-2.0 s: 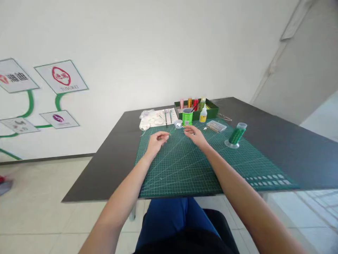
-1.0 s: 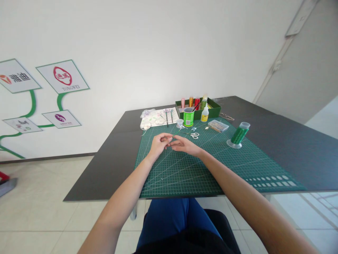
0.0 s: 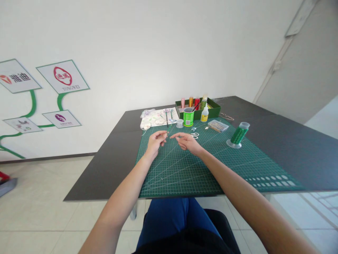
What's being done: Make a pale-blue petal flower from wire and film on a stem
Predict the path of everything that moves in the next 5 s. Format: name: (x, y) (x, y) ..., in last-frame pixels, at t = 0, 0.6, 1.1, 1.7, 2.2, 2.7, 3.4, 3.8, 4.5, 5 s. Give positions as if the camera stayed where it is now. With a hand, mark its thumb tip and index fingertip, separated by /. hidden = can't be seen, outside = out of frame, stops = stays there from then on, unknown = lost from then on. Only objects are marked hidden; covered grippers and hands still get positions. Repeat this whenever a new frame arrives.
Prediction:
pale-blue flower on green stem: (170, 125) (172, 126) (172, 128) (176, 134) (180, 137) (180, 142) (182, 143) (184, 144) stops
left hand: (168, 135)/(167, 132) (170, 136)/(169, 133) (169, 136)/(168, 134) (168, 139)/(171, 139) (169, 142)/(173, 142) (170, 143)/(174, 144) (172, 144)/(176, 145) (172, 144)/(177, 146) (176, 145)/(178, 146) (176, 144)/(178, 145)
right hand: (175, 138)/(171, 139) (175, 139)/(170, 140) (174, 142)/(169, 143) (174, 145)/(168, 146) (176, 143)/(170, 144) (179, 139)/(173, 139) (184, 132)/(178, 131) (186, 131)/(180, 130) stops

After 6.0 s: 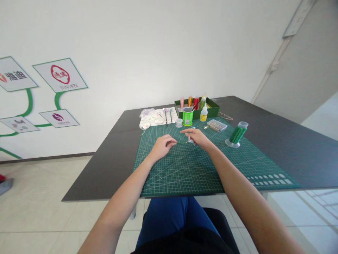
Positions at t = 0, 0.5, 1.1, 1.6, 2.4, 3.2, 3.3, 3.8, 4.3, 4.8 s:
pale-blue flower on green stem: (185, 142) (185, 141) (185, 141) (185, 142) (185, 139) (179, 132) (178, 131) (174, 128) stops
left hand: (176, 143)/(178, 144) (176, 143)/(178, 144) (175, 143)/(178, 144) (175, 143)/(178, 144) (176, 142)/(177, 143) (172, 137)/(172, 136) (171, 136)/(171, 136) (170, 135)/(169, 134) (167, 135)/(167, 134) (165, 137)/(167, 136)
right hand: (185, 134)/(180, 133) (185, 134)/(180, 133) (185, 135)/(180, 134) (185, 135)/(180, 135) (185, 135)/(180, 136) (183, 138)/(177, 138) (183, 138)/(177, 139) (181, 144)/(175, 145) (180, 147)/(174, 149) (179, 148)/(173, 151)

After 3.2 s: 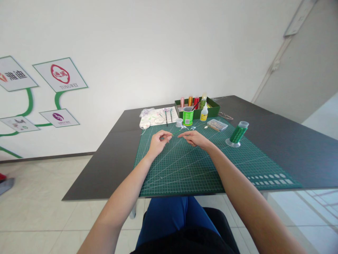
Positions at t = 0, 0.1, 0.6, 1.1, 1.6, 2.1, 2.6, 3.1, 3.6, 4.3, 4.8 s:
pale-blue flower on green stem: (179, 131) (178, 131) (174, 128) (172, 128) (173, 130) (173, 132) stops
right hand: (183, 138)/(177, 138) (183, 138)/(177, 138) (181, 143)/(175, 145) (180, 147)/(174, 149) (180, 148)/(173, 150) (180, 147)/(173, 149) (182, 142)/(173, 142) (182, 146)/(174, 149) (182, 148)/(176, 153) (183, 146)/(177, 150) (185, 144)/(176, 146)

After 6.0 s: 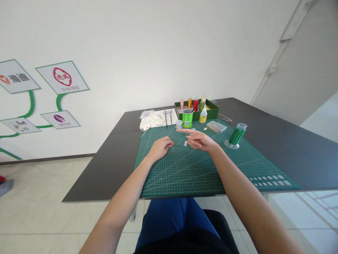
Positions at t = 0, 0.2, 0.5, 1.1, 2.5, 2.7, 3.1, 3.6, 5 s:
pale-blue flower on green stem: (182, 145) (182, 145) (182, 145) (182, 146) (184, 148) (185, 149) (185, 149) (185, 149) (187, 150)
left hand: (170, 145)/(174, 146) (170, 145)/(174, 146) (170, 145)/(175, 147) (171, 145)/(175, 148) (173, 147)/(176, 149) (173, 147)/(176, 150) (174, 148)/(177, 151) (174, 148)/(176, 150) (177, 147)/(178, 149)

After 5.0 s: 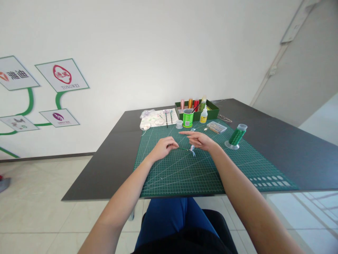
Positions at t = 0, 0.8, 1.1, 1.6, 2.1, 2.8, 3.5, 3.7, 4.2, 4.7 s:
pale-blue flower on green stem: (188, 150) (188, 146) (188, 146) (188, 145) (188, 145) (189, 145) (187, 141) (186, 139) (181, 134) (174, 128)
left hand: (178, 147)/(178, 148) (178, 145)/(179, 146) (178, 145)/(179, 146) (178, 144)/(179, 145) (178, 145)/(180, 146) (178, 145)/(179, 146) (177, 143)/(180, 142) (177, 142)/(179, 142) (174, 141)/(175, 138) (170, 137)/(170, 134)
right hand: (187, 138)/(179, 134) (186, 140)/(178, 136) (186, 140)/(178, 136) (187, 140)/(178, 136) (186, 140)/(178, 137) (184, 142)/(177, 140) (183, 144)/(175, 143) (182, 145)/(175, 143) (183, 142)/(175, 140) (189, 134)/(184, 134)

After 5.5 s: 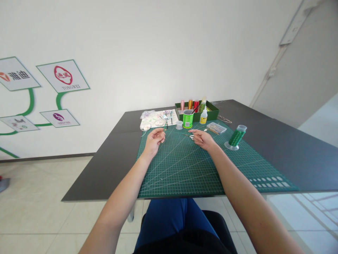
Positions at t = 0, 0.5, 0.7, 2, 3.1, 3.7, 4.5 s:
pale-blue flower on green stem: (166, 123) (164, 122) (164, 122) (177, 131) (170, 126) (171, 130) (177, 138)
left hand: (165, 134)/(163, 131) (165, 134)/(162, 130) (165, 134)/(162, 130) (174, 140)/(174, 136) (169, 137)/(168, 133) (169, 137)/(168, 134) (169, 143)/(173, 142)
right hand: (193, 135)/(189, 131) (192, 135)/(189, 132) (191, 135)/(189, 133) (171, 155)/(176, 126) (172, 147)/(165, 141) (176, 149)/(166, 142) (186, 145)/(175, 143)

